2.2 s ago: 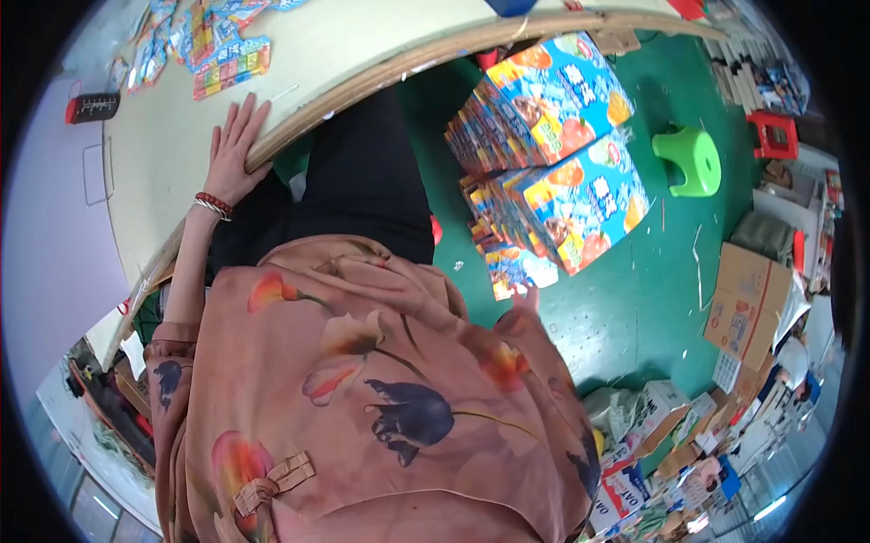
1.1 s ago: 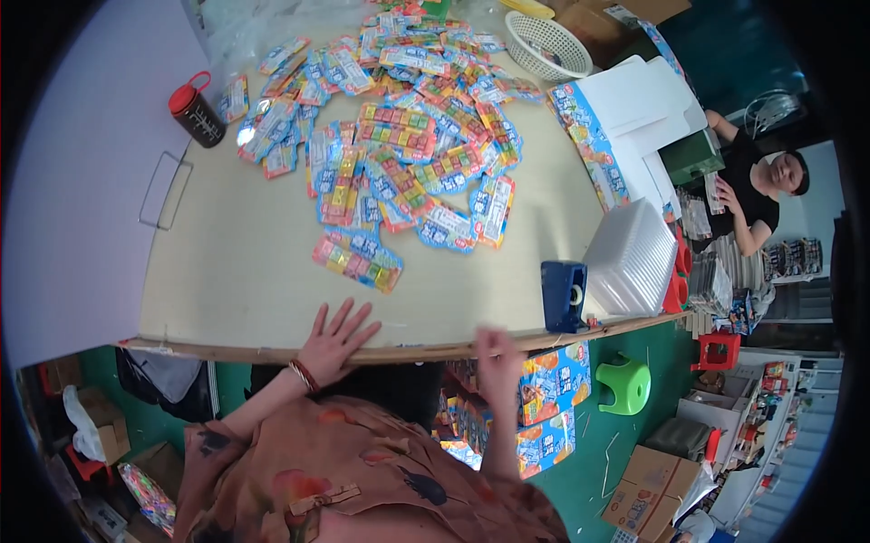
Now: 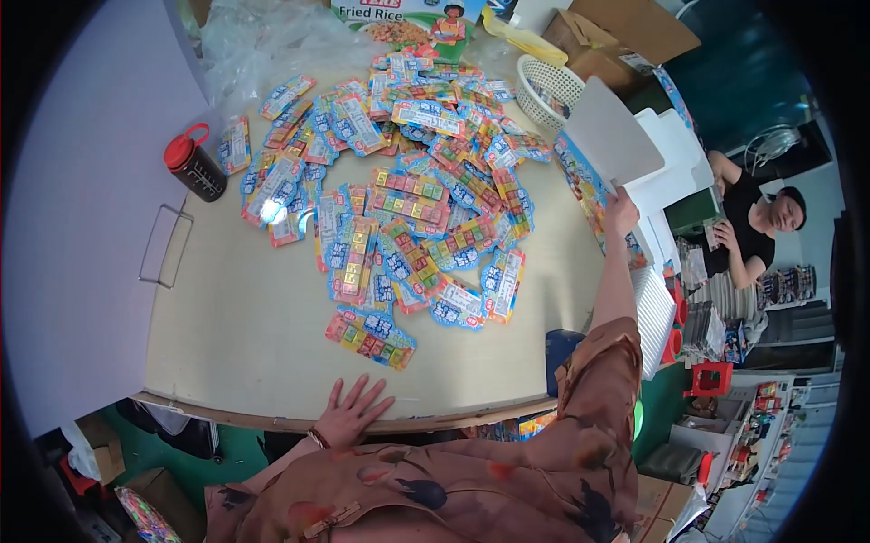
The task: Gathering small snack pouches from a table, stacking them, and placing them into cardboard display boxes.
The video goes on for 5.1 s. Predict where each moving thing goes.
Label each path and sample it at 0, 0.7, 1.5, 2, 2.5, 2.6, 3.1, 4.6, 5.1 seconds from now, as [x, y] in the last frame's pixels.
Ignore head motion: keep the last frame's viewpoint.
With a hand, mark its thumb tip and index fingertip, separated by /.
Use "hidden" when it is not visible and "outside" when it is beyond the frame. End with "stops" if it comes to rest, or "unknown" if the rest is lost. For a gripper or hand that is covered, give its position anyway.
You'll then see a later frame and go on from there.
white cardboard display box: [609, 143] [636, 131] [312, 266] [283, 311] [259, 295] [266, 284] [281, 286] [226, 280] [226, 280]
clear ribbed plastic tray: [655, 319] [655, 319] [655, 319] [655, 319] [655, 319] [655, 319] [655, 319] [633, 325] [636, 320]
left hand: [373, 432]/[391, 398] [384, 430]/[379, 377] [263, 307]/[252, 267] [216, 325]/[209, 285] [298, 349]/[271, 314] [289, 342]/[269, 320] [318, 369]/[294, 359] unknown
right hand: [610, 198]/[617, 193] [625, 179]/[625, 182] [332, 301]/[342, 283] [346, 261]/[357, 252] [293, 309]/[269, 303] [293, 302]/[273, 298] [287, 291]/[267, 281] [645, 354]/[648, 352] [667, 316]/[667, 318]

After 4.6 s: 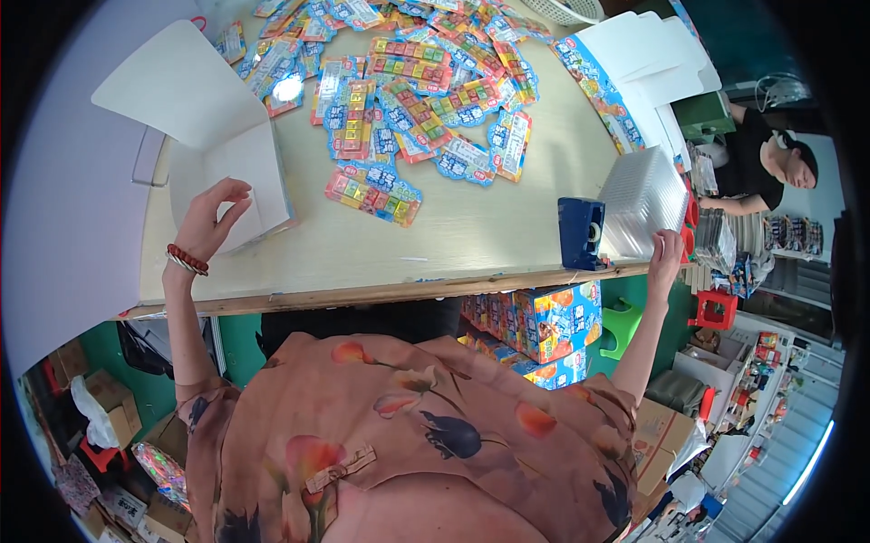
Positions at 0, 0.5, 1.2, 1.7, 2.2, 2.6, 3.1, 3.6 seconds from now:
clear ribbed plastic tray: [644, 201] [646, 206] [331, 146] [221, 155] [233, 197] [223, 201] [207, 207] [207, 207]
right hand: [659, 234]/[661, 232] [678, 205]/[678, 207] [438, 200]/[428, 191] [446, 468]/[485, 438] unknown

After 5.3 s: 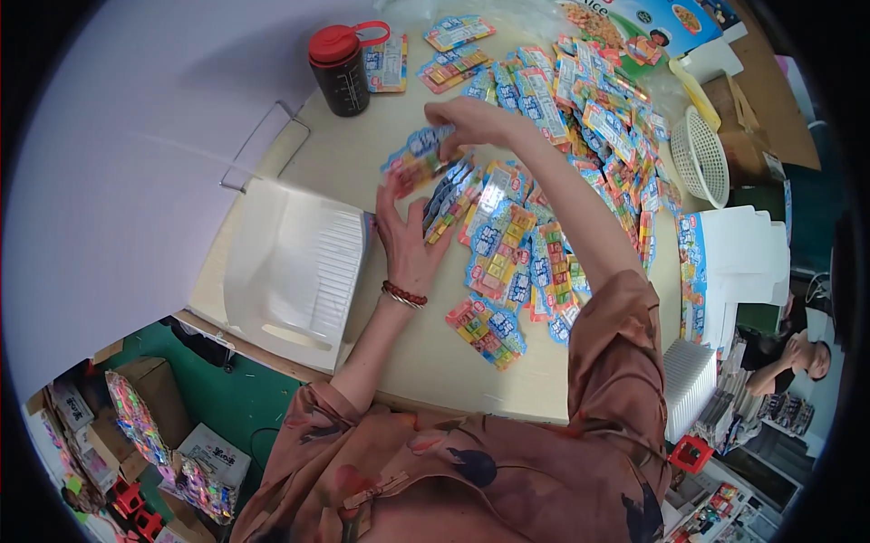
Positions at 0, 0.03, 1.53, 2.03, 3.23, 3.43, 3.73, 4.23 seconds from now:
thick stack of snack pouches: [450, 201] [451, 199] [456, 229] [459, 229] [470, 369] stops
colorful snack pouch: [499, 251] [499, 251] [499, 251] [499, 251] [496, 313] [496, 321] hidden hidden
left hand: [447, 227]/[421, 192] [447, 226]/[417, 185] [441, 257]/[416, 208] [445, 260]/[415, 205] [441, 383]/[463, 351] [443, 374]/[468, 347] [441, 379]/[467, 353] [441, 382]/[471, 340]
right hand: [447, 150]/[441, 122] [442, 156]/[442, 135] [473, 192]/[483, 202] [459, 164]/[484, 186] [517, 310]/[525, 300] [516, 326]/[524, 310] [496, 336]/[507, 319] [507, 326]/[495, 300]

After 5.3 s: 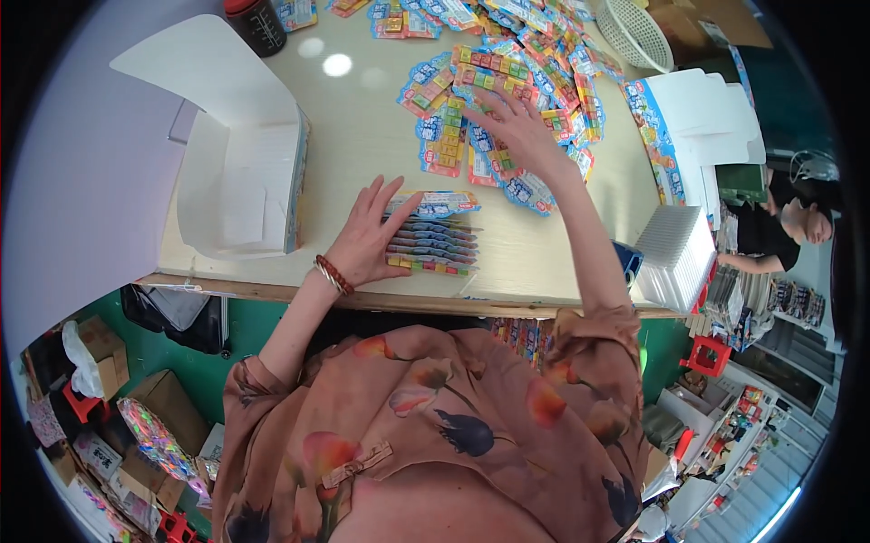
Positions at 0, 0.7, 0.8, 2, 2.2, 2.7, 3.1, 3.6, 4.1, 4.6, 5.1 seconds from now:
thick stack of snack pouches: [432, 242] [447, 260] [447, 260] [440, 247] [443, 248] [431, 237] [430, 237] [431, 236] [434, 231] [438, 234] [281, 214]
left hand: [407, 267]/[420, 191] [416, 278]/[439, 230] [416, 279]/[440, 230] [410, 266]/[395, 194] [419, 279]/[389, 187] [406, 267]/[385, 175] [404, 269]/[391, 180] [407, 271]/[384, 175] [408, 263]/[399, 177] [414, 264]/[406, 197] [256, 271]/[222, 172]
right hand: [503, 133]/[473, 113] [502, 135]/[501, 121] [498, 136]/[501, 125] [470, 217]/[461, 209] [512, 225]/[484, 200] [508, 242]/[495, 197] [493, 239]/[480, 201] [480, 228]/[482, 201] [484, 226]/[487, 199] [460, 283]/[488, 198] [332, 274]/[348, 149]

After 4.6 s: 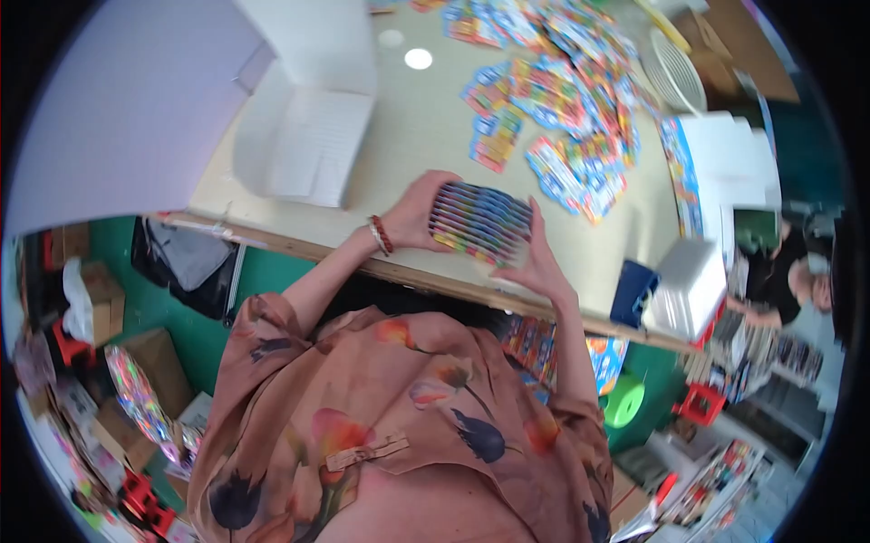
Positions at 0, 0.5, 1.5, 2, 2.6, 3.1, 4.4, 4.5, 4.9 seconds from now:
white cardboard display box: [307, 109] [307, 109] [307, 109] [307, 109] [355, 113] [343, 98] stops
thick stack of snack pouches: [480, 223] [348, 162] [339, 149] [334, 159] [349, 158] [358, 167] [328, 167] stops
left hand: [452, 247]/[457, 182] [310, 211]/[306, 105] [317, 188]/[316, 106] [315, 184]/[322, 125] [318, 215]/[340, 120] [331, 215]/[331, 126] [504, 143]/[483, 102] [501, 138]/[475, 100] [492, 122]/[462, 94]
right hand: [493, 274]/[530, 198] [384, 232]/[428, 115] [365, 174]/[363, 171] [352, 176]/[352, 178] [345, 185]/[351, 179] [402, 146]/[411, 111] [544, 135]/[565, 125] [556, 129]/[576, 123] [532, 121]/[555, 113]

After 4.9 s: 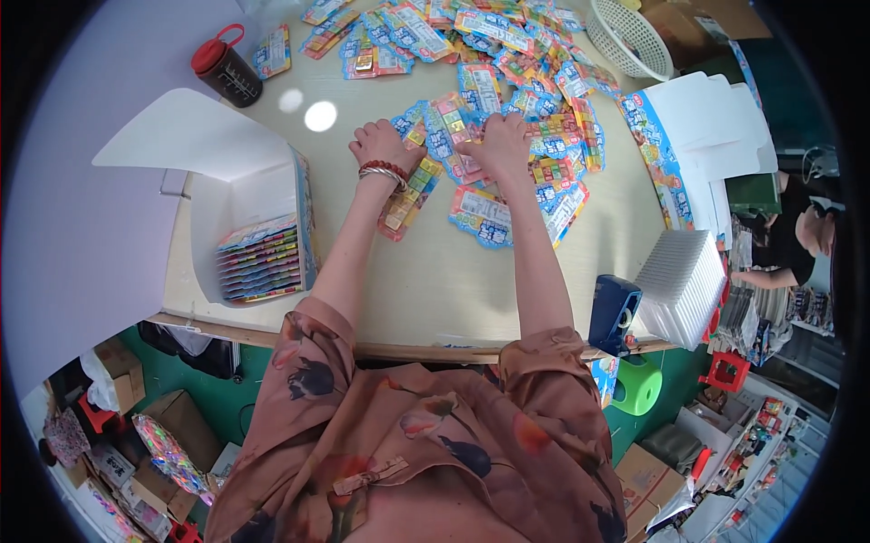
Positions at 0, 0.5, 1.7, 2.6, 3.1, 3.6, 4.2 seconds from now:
small stack of snack pouches: hidden hidden [406, 192] [404, 183] [416, 195] [406, 225] [394, 217]
colorful snack pouch: [454, 136] [453, 165] hidden hidden hidden hidden hidden
left hand: [421, 156]/[383, 134] [409, 152]/[358, 128] [406, 195]/[351, 165] [408, 192]/[349, 170] [419, 243]/[394, 178] [390, 263]/[359, 193] [399, 247]/[357, 200]
right hand: [461, 145]/[487, 127] [449, 169]/[472, 149] [417, 205]/[454, 165] [411, 211]/[439, 175] [432, 218]/[438, 200] [442, 197]/[442, 176] [428, 200]/[429, 164]

